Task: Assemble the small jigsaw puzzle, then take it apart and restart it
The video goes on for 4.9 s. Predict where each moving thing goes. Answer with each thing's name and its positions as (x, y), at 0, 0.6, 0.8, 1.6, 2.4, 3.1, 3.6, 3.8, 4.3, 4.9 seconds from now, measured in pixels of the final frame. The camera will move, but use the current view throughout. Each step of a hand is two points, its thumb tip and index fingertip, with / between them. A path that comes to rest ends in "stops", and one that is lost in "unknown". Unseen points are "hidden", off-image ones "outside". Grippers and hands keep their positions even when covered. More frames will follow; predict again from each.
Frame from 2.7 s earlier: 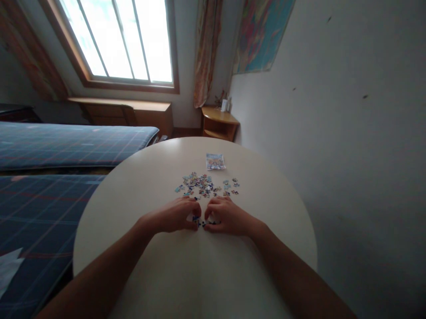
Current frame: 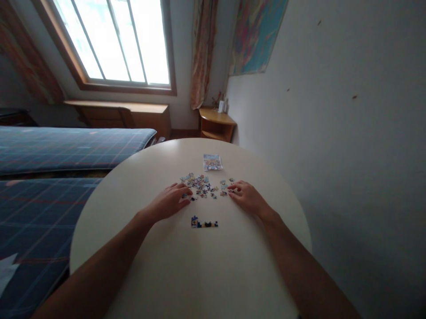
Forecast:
left hand: (189, 201)/(192, 197) (184, 197)/(190, 196) (183, 197)/(190, 195) (186, 196)/(189, 192) (174, 191)/(182, 184) (179, 187)/(180, 182) (185, 187)/(188, 185) (187, 187)/(191, 182) (185, 187)/(188, 184) (192, 188)/(192, 177)
right hand: (230, 193)/(227, 190) (232, 191)/(224, 188) (228, 193)/(223, 188) (222, 200)/(220, 199) (213, 207)/(208, 196) (215, 202)/(211, 192) (215, 203)/(211, 194) (216, 202)/(212, 193) (217, 200)/(214, 190) (214, 197)/(213, 184)

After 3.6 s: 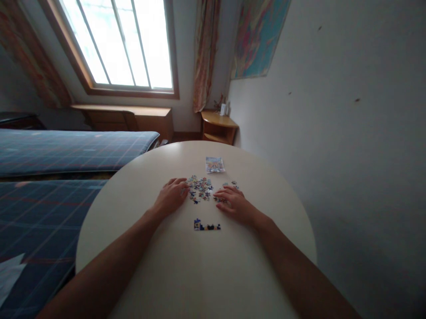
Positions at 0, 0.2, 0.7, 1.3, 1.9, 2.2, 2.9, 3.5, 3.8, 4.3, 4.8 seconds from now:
left hand: (188, 189)/(190, 187) (190, 190)/(193, 185) (188, 189)/(190, 186) (195, 191)/(195, 180) (197, 194)/(201, 184) (197, 195)/(203, 186) (196, 193)/(200, 193) (194, 192)/(200, 190) (193, 192)/(200, 190) (189, 189)/(194, 182) (191, 189)/(195, 183)
right hand: (218, 205)/(214, 197) (219, 205)/(214, 196) (220, 202)/(217, 193) (216, 200)/(215, 187) (209, 193)/(211, 181) (207, 196)/(206, 185) (205, 202)/(201, 188) (206, 200)/(202, 186) (207, 199)/(205, 188) (204, 206)/(198, 192) (203, 204)/(200, 188)

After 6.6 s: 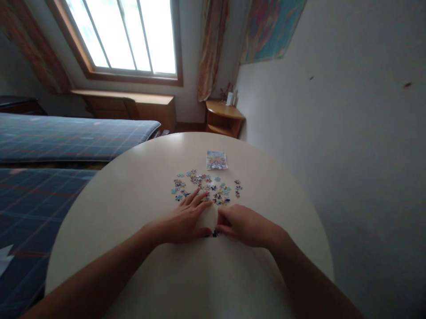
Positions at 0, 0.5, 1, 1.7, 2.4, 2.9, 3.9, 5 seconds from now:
blue patterned edge puzzle piece: (217, 232) (217, 232) (217, 224) (223, 225) stops
left hand: (209, 233)/(212, 205) (209, 233)/(213, 203) (210, 220)/(211, 193) (203, 201)/(200, 181) (194, 191)/(187, 175) (199, 194)/(199, 178) (182, 186)/(183, 181) (177, 182)/(180, 179)
right hand: (218, 229)/(222, 230) (221, 231)/(226, 233) (219, 222)/(223, 224) (215, 203)/(216, 183) (216, 193)/(222, 172) (207, 202)/(209, 179) (216, 192)/(215, 180) (220, 193)/(216, 182)

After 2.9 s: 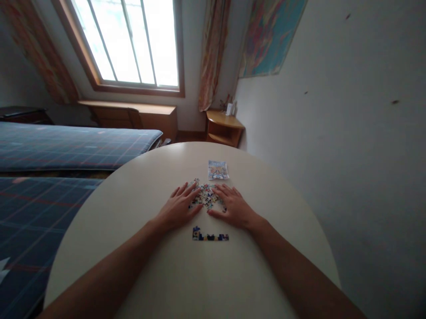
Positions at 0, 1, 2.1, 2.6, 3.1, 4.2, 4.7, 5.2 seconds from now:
left hand: (201, 205)/(201, 189) (184, 197)/(185, 191) (179, 192)/(182, 189) (175, 189)/(178, 186) (185, 201)/(184, 195) (181, 206)/(181, 202) stops
right hand: (209, 213)/(211, 190) (218, 203)/(217, 190) (222, 204)/(217, 193) stops

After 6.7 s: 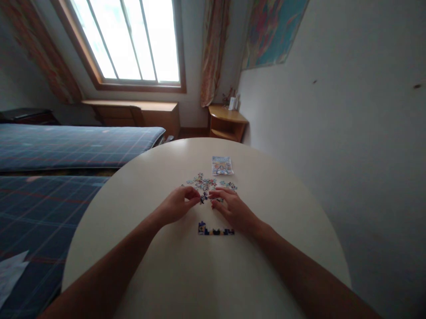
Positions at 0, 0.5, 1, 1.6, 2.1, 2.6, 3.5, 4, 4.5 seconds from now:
navy and white puzzle piece: (202, 199) (207, 206) (203, 212) (204, 212) (206, 220) (205, 222) (208, 224) (209, 212) (208, 211)
left hand: (199, 199)/(200, 201) (206, 207)/(204, 208) (199, 213)/(199, 217) (201, 215)/(201, 214) (200, 222)/(201, 210) (199, 225)/(202, 211) (199, 225)/(203, 212) (207, 212)/(206, 213) (206, 208)/(204, 212)
right hand: (212, 202)/(208, 194) (209, 207)/(206, 199) (204, 213)/(200, 207) (207, 211)/(201, 206) (210, 215)/(204, 210) (211, 218)/(204, 214) (214, 221)/(204, 214) (213, 213)/(210, 210) (212, 213)/(210, 208)

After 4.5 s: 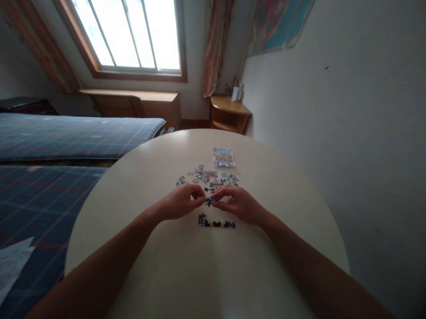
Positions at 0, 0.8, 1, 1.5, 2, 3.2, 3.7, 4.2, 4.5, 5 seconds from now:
navy and white puzzle piece: (208, 202) (210, 201) (210, 201) (210, 201) (210, 205) (202, 201) (196, 193) (196, 189) stops
left hand: (207, 199)/(204, 203) (207, 199)/(204, 204) (208, 198)/(204, 203) (207, 197)/(205, 203) (207, 202)/(207, 205) (201, 202)/(202, 201) (196, 195)/(197, 197) (191, 189)/(190, 187) (191, 188)/(190, 186) (187, 183)/(187, 172)
right hand: (213, 205)/(211, 200) (214, 206)/(213, 200) (214, 204)/(213, 198) (217, 201)/(214, 196) (243, 202)/(240, 199) (233, 209)/(227, 206) (246, 192)/(243, 189) (241, 189)/(238, 185) (238, 187)/(235, 180) (235, 185)/(233, 176)

